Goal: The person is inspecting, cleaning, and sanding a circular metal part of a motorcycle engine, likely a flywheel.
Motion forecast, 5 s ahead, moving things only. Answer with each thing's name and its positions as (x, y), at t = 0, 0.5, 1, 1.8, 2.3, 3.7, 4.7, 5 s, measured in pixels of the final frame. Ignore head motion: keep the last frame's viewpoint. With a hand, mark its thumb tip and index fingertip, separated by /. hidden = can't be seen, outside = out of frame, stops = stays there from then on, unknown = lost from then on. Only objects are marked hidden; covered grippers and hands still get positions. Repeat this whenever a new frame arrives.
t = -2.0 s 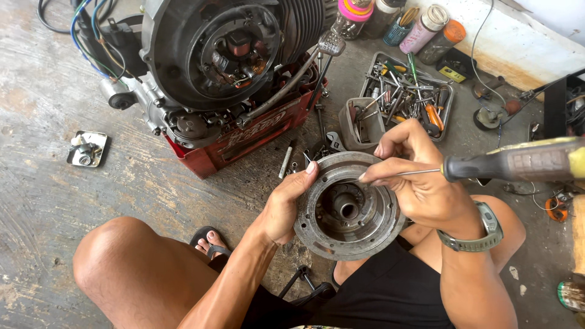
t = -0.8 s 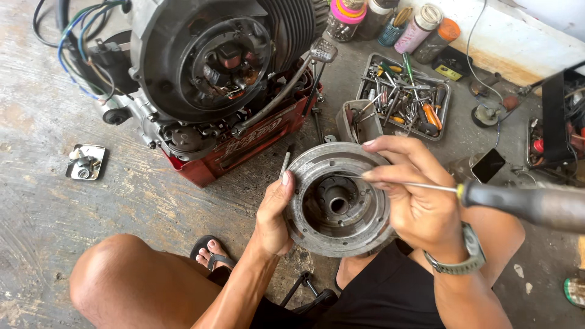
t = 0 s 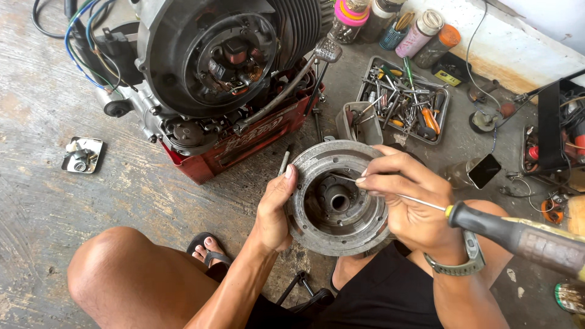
round metal flywheel: (340, 198) (341, 201) (339, 200) (344, 207) (344, 208) (345, 218) (348, 209) (346, 183)
screwdriver with black and yellow handle: (471, 218) (483, 207) (482, 205) (473, 194) (466, 190) (467, 171) (446, 138) (452, 136)
left hand: (292, 167)/(325, 172) (295, 169)/(327, 171) (293, 167)/(325, 179) (304, 169)/(336, 183) (306, 168)/(337, 184) (319, 174)/(345, 188) (315, 199)/(331, 172) (292, 174)/(323, 161)
right hand: (376, 185)/(359, 188) (385, 183)/(371, 180) (382, 180)/(370, 175) (371, 181)/(357, 187) (357, 186)/(346, 191) (365, 182)/(354, 193) (367, 168)/(356, 178) (379, 152)/(369, 156)

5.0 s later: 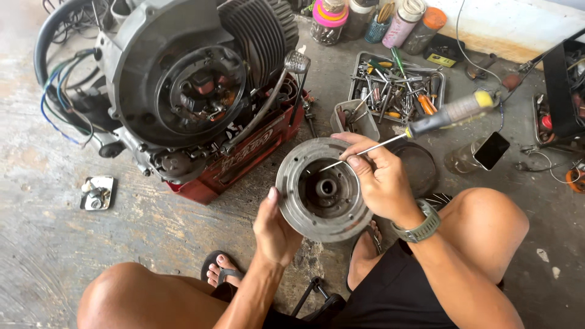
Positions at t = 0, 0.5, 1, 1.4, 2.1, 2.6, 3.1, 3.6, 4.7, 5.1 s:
round metal flywheel: (325, 189) (313, 187) (310, 189) (307, 190) (311, 194) (309, 194) (315, 197) (316, 199) (310, 196) (308, 195)
screwdriver with black and yellow handle: (418, 128) (440, 193) (441, 187) (445, 195) (448, 182) (437, 191) (446, 171) (437, 180) (440, 196) (435, 201)
left hand: (271, 188)/(304, 169) (267, 192)/(296, 168) (262, 191)/(291, 169) (258, 189)/(294, 166) (260, 191)/(296, 169) (263, 188)/(298, 169) (268, 191)/(302, 176) (268, 190)/(304, 175) (258, 189)/(296, 173) (256, 188)/(294, 171)
right hand: (350, 155)/(342, 160) (354, 167)/(340, 168) (355, 166)/(340, 167) (355, 168)/(341, 168) (351, 167)/(340, 167) (340, 175)/(329, 176) (348, 169)/(335, 172) (340, 174)/(328, 182) (341, 177)/(332, 171) (340, 177)/(330, 170)

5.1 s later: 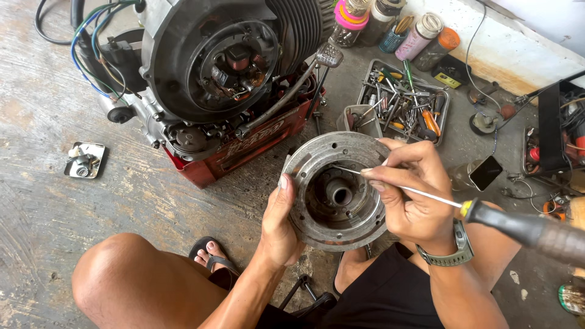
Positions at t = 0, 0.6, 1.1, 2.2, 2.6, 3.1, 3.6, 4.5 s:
round metal flywheel: (339, 191) (340, 191) (338, 189) (340, 192) (342, 194) (347, 204) (350, 208) (352, 212)
screwdriver with black and yellow handle: (479, 213) (486, 209) (477, 204) (482, 202) (477, 200) (481, 182) (469, 162) (446, 167)
left hand: (287, 176)/(323, 165) (286, 176)/(324, 166) (286, 175)/(325, 166) (288, 173)/(327, 167) (292, 173)/(332, 168) (301, 174)/(339, 169) (310, 175)/(343, 173) (316, 177)/(348, 178)
right hand: (378, 177)/(368, 169) (384, 177)/(373, 168) (376, 175)/(366, 167) (378, 178)/(365, 171) (371, 182)/(356, 175) (374, 175)/(361, 182) (363, 173)/(355, 181) (353, 178)/(343, 196)

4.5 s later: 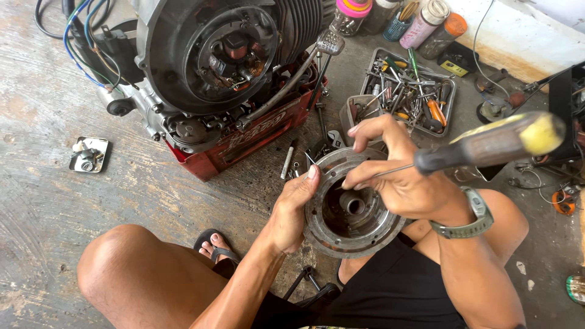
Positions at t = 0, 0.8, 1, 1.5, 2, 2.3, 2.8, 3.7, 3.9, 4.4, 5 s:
round metal flywheel: (356, 203) (355, 202) (355, 203) (354, 200) (351, 196) (332, 175) (376, 165) (366, 165) (339, 139) (334, 142) (337, 139)
screwdriver with black and yellow handle: (452, 155) (467, 154) (458, 159) (445, 156) (437, 163) (502, 82) (420, 66) (463, 91) (416, 90) (409, 102) (430, 106)
left hand: (318, 168)/(351, 169) (320, 169)/(351, 169) (320, 169)/(349, 175) (320, 169)/(347, 173) (319, 167)/(344, 170) (319, 170)/(319, 159) (384, 197)/(388, 152) (353, 168)/(381, 163) (333, 153)/(334, 104) (277, 113)/(301, 109) (299, 114)/(285, 142)
right hand: (356, 169)/(346, 187) (359, 171)/(354, 180) (361, 168)/(350, 186) (353, 168)/(345, 182) (350, 184)/(343, 191) (417, 128)/(410, 123) (431, 111)/(395, 120) (405, 138)/(402, 142) (403, 110)/(385, 156) (386, 141)/(379, 156) (363, 155)/(390, 161)

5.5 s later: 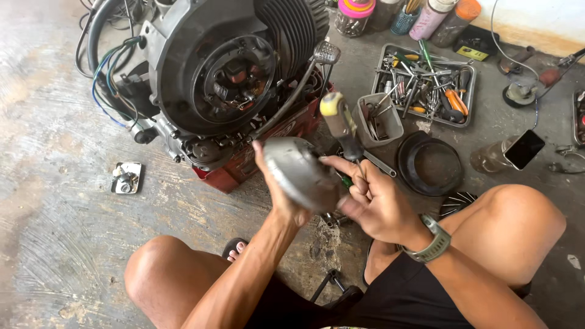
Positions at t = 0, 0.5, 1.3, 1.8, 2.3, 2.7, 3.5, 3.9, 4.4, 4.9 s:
round metal flywheel: (302, 175) (292, 170) (297, 178) (300, 188) (302, 178) (291, 174) (299, 178) stops
screwdriver with black and yellow handle: (350, 146) (368, 140) (346, 145) (359, 140) (340, 152) (349, 153) (361, 157) (337, 165) (361, 133) (318, 169)
left hand: (252, 143)/(302, 150) (247, 139)/(298, 130) (250, 142)/(306, 120) (253, 147)/(315, 125) (259, 144)/(319, 123) (254, 135)/(315, 116) (259, 141)/(320, 129) (263, 140)/(326, 130) (265, 138)/(328, 127) (263, 137)/(323, 125)
right hand: (337, 199)/(361, 197) (376, 169)/(363, 181) (365, 177)/(345, 176) (369, 173)/(355, 180) (348, 175)/(338, 181) (349, 179)/(336, 181) (371, 183)/(333, 165) (353, 191)/(329, 185) (366, 164)/(341, 160) (337, 185)/(314, 156)

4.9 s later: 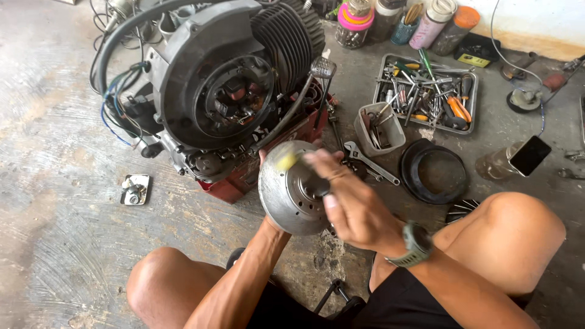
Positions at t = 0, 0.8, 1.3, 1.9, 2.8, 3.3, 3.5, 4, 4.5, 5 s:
round metal flywheel: (296, 188) (293, 185) (294, 183) (344, 161) (357, 157) (352, 159) (350, 162) (351, 161) (343, 172) (347, 174)
screwdriver with black and yellow handle: (312, 181) (335, 173) (355, 166) (415, 133) (425, 127) (423, 128) (420, 133) (419, 127) (405, 136) (404, 133)
left hand: (260, 150)/(319, 137) (254, 148)/(310, 134) (256, 153)/(293, 139) (327, 174)/(295, 134) (346, 186)/(337, 150) (362, 204)/(340, 181) (372, 202)/(329, 139) (339, 193)/(317, 206) (389, 237)/(361, 177) (361, 219)/(341, 210)
right hand: (330, 196)/(307, 169) (347, 197)/(323, 188) (331, 222)/(355, 211) (377, 172)/(386, 160) (400, 156)/(412, 162) (390, 153)/(409, 164) (385, 161)/(403, 171) (393, 155)/(403, 155) (382, 163)/(392, 166) (385, 160)/(382, 146)

